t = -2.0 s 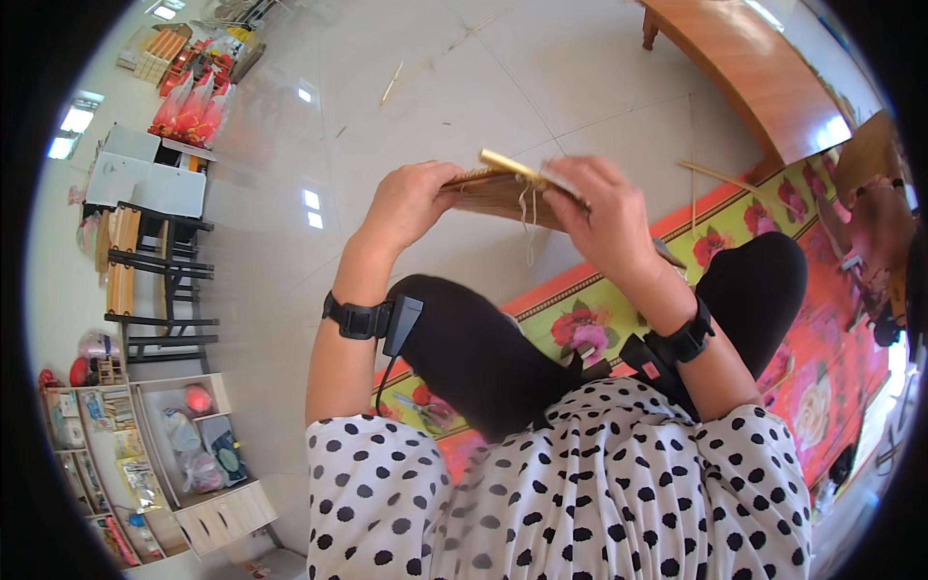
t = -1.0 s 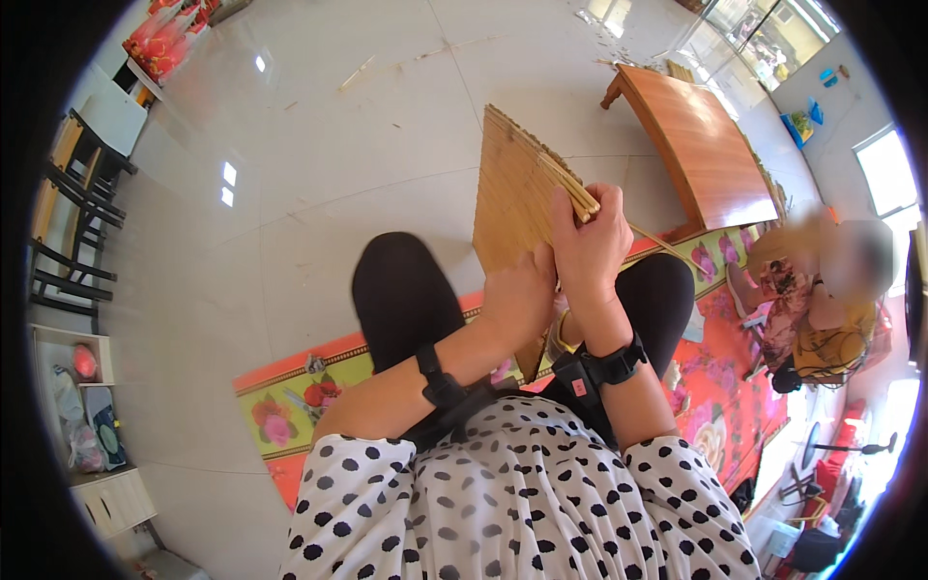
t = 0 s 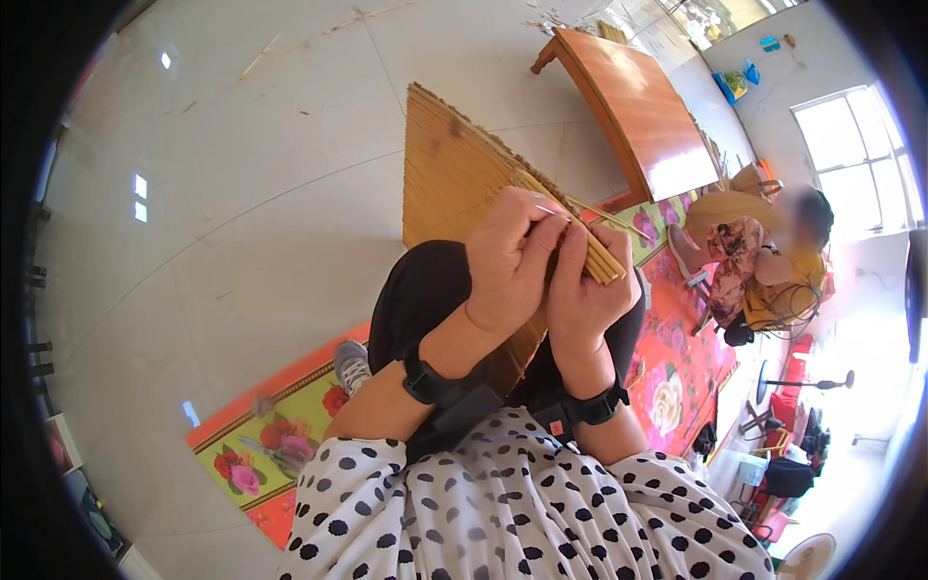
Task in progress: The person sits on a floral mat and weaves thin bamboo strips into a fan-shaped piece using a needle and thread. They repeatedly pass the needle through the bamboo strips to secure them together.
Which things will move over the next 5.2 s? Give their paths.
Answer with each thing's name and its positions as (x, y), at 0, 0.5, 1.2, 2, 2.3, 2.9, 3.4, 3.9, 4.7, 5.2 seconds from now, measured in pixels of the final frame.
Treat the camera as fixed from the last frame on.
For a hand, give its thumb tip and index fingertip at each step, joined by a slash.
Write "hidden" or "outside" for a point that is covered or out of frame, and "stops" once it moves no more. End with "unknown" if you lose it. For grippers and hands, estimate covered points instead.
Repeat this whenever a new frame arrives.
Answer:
fan-shaped woven bamboo panel: (464, 181) (500, 200) (512, 207) (503, 192) (508, 209) (481, 213) (483, 211) (477, 215) (484, 245) (473, 241)
metal needle with white thread: (548, 210) (335, 206) (396, 224) (476, 249) (493, 229) (551, 273) (555, 270) (545, 278) (426, 319) (416, 330)
left hand: (549, 214)/(552, 215) (268, 224)/(275, 197) (500, 280)/(501, 268) (515, 255)/(522, 251) (495, 216)/(497, 200) (513, 290)/(529, 278) (516, 290)/(531, 275) (503, 292)/(523, 278) (404, 325)/(429, 307) (391, 337)/(424, 316)
right hand: (574, 223)/(585, 233) (575, 224)/(589, 235) (520, 272)/(555, 270) (528, 264)/(562, 257) (556, 259)/(579, 257) (566, 270)/(585, 270) (566, 269)/(585, 270) (547, 275)/(571, 274) (466, 348)/(497, 296) (459, 362)/(482, 308)

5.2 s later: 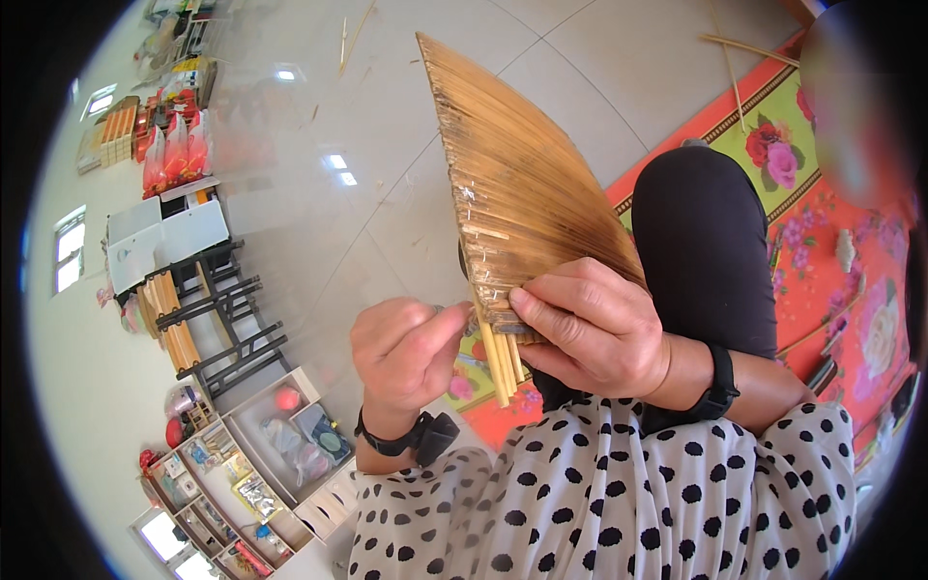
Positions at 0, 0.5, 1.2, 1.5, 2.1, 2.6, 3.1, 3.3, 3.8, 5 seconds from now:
fan-shaped woven bamboo panel: (519, 196) (517, 196) (508, 202) (512, 206) (503, 188) (505, 179) (515, 159) (518, 162) (517, 160) (522, 182)
metal needle with white thread: (473, 312) (486, 310) (508, 307) (517, 306) (544, 290) (553, 284) (563, 277) (576, 282) (578, 282) (555, 287)
left hand: (461, 316)/(462, 307) (468, 317)/(461, 310) (490, 304)/(494, 291) (506, 304)/(507, 296) (531, 301)/(540, 284) (564, 304)/(566, 291) (531, 299)/(535, 287) (542, 304)/(550, 282) (546, 309)/(552, 284) (504, 313)/(525, 285)
right hand: (529, 337)/(520, 292) (528, 340)/(514, 297) (527, 322)/(537, 285) (521, 313)/(554, 280) (582, 279)/(599, 254) (612, 269)/(644, 255) (635, 257)/(667, 240) (629, 260)/(672, 240) (625, 266)/(673, 242) (573, 302)/(599, 258)

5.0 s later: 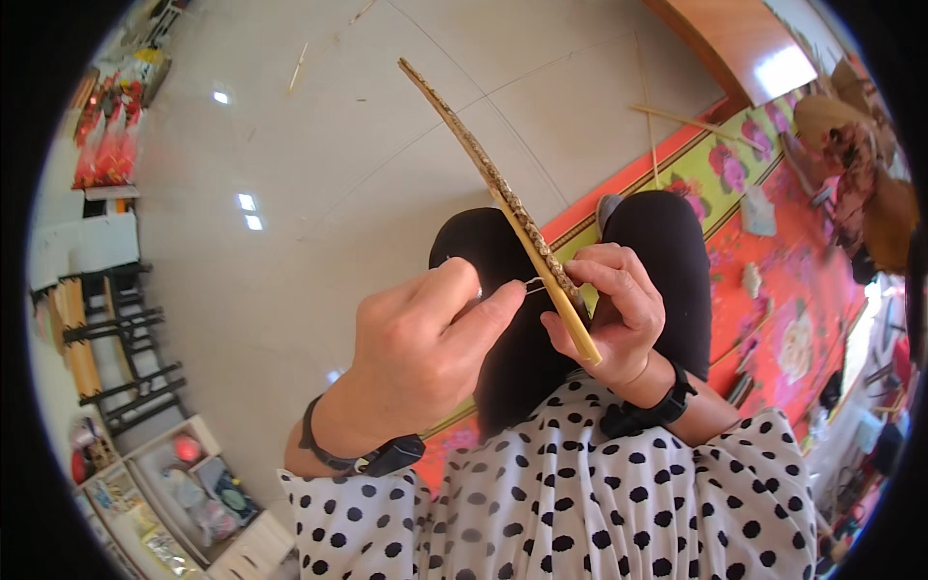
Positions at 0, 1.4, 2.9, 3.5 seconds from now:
fan-shaped woven bamboo panel: (500, 200) (510, 222) (509, 216) (506, 206)
left hand: (476, 321)/(507, 286) (445, 335)/(462, 314) (447, 329)/(462, 314) (448, 331)/(458, 321)
right hand: (537, 312)/(567, 267) (502, 344)/(519, 302) stops

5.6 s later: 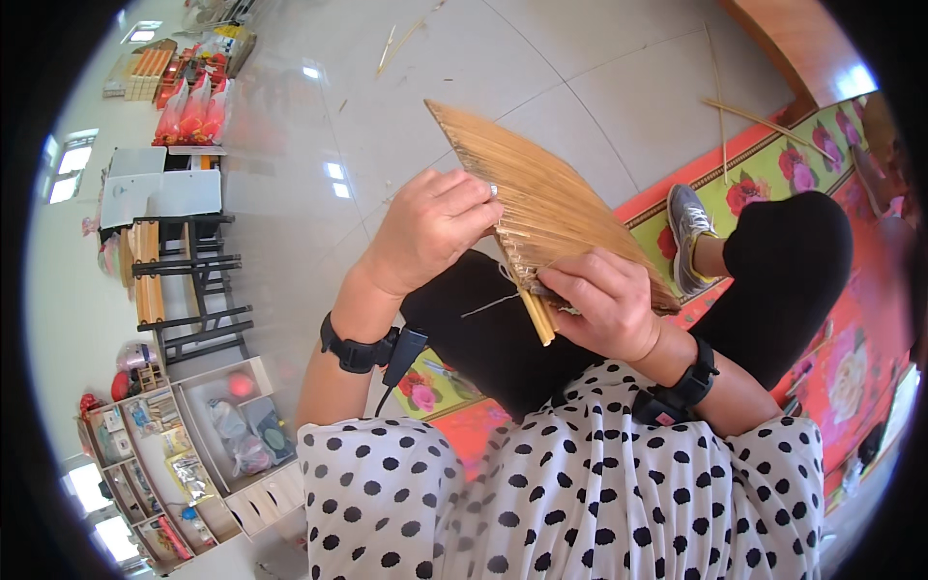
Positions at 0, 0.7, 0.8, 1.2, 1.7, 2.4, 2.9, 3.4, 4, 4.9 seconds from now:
fan-shaped woven bamboo panel: (551, 215) (568, 185) (578, 167) (572, 132) (550, 116) (582, 123) (561, 126) (531, 121) (542, 117) (544, 100)
metal needle with white thread: (490, 304) (603, 131) (598, 107) (611, 116) (621, 145) (513, 139) (432, 170) (587, 122) (585, 114) (583, 102)
left hand: (488, 225)/(495, 215) (560, 215)/(547, 202) (573, 193)/(562, 180) (636, 198)/(617, 184) (634, 160)/(627, 140) (518, 146)/(528, 146) (392, 172)/(399, 162) (599, 167)/(588, 155) (619, 157)/(612, 159) (580, 133)/(577, 121)
right hand: (555, 298)/(544, 273) (659, 173)/(665, 121) (676, 150)/(686, 112) (643, 127)/(665, 113) (652, 136)/(663, 124) (688, 122)/(702, 129) (658, 135)/(673, 117) (624, 152)/(641, 132) (642, 154)/(654, 142) (642, 148)/(654, 125)

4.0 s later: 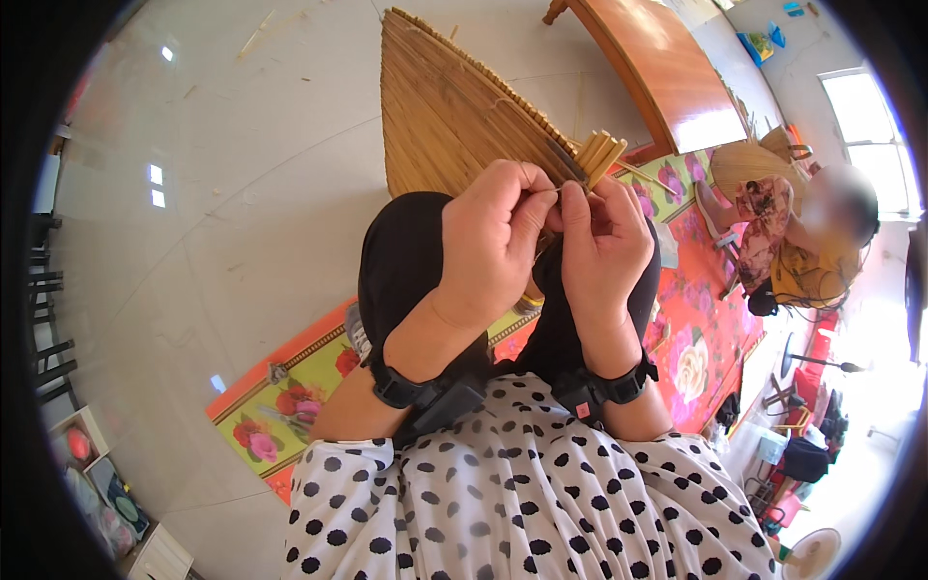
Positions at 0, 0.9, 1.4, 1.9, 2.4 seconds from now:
fan-shaped woven bamboo panel: (457, 133) (461, 115) stops
metal needle with white thread: (518, 141) (520, 129) (548, 167) (552, 165) (545, 172)
left hand: (546, 191)/(541, 192) (509, 160)/(507, 146) (500, 193)/(520, 164) (498, 188)/(529, 160) (496, 199)/(512, 169)

